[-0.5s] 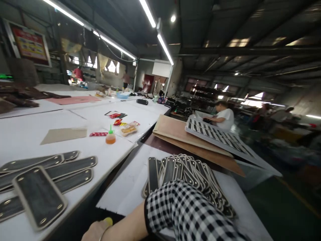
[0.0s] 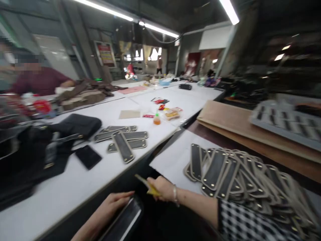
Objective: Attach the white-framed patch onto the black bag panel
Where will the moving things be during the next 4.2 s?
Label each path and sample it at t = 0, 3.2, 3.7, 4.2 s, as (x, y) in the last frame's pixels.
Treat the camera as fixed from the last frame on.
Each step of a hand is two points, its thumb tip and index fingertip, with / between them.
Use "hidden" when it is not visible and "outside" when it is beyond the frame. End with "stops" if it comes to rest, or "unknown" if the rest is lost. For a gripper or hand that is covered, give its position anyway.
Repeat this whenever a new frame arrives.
yellow notched scraper: (149, 187) hidden (98, 227) outside
black handbag: (123, 222) hidden outside outside

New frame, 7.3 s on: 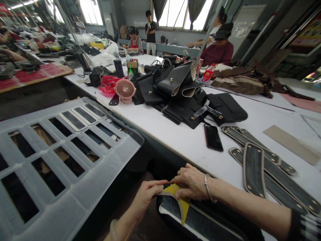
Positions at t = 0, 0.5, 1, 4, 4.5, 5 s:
yellow notched scraper: (179, 199) (167, 174) (169, 173) (171, 225) (174, 222) (177, 219)
black handbag: (198, 220) (198, 218) (200, 220) (205, 218) (208, 219) (210, 221)
left hand: (163, 187)/(168, 183) (165, 186)/(170, 180) (167, 185)/(171, 179) (170, 174)/(182, 184) (171, 176)/(181, 186) (173, 175)/(180, 187)
right hand: (175, 201)/(172, 188) (171, 183)/(164, 179) (163, 186)/(163, 186) (165, 212)/(144, 223) unknown

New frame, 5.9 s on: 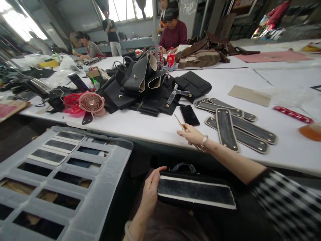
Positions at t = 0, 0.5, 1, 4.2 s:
black handbag: (196, 191) (187, 192) (185, 191) (185, 178)
left hand: (159, 171)/(165, 168) (161, 172)/(166, 170) (161, 171)/(164, 169) (165, 191)/(160, 197)
right hand: (178, 131)/(179, 128) (211, 148)/(207, 153) (224, 177)/(212, 175) (246, 207)/(239, 212)

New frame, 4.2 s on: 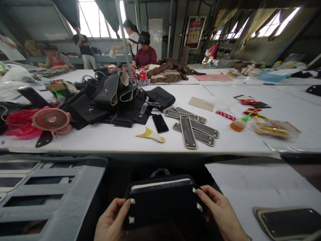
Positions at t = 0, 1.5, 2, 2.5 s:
white-framed black patch: (165, 205) (163, 179) (162, 182) (160, 173)
right hand: (197, 189)/(196, 197) (190, 176)/(198, 189) stops

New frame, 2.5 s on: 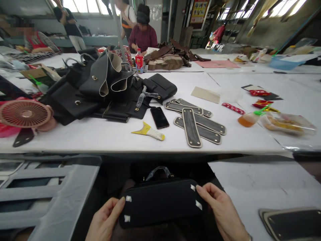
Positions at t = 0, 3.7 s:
left hand: (125, 197)/(121, 215) (125, 198)/(124, 184)
right hand: (197, 185)/(203, 199) (197, 184)/(198, 186)

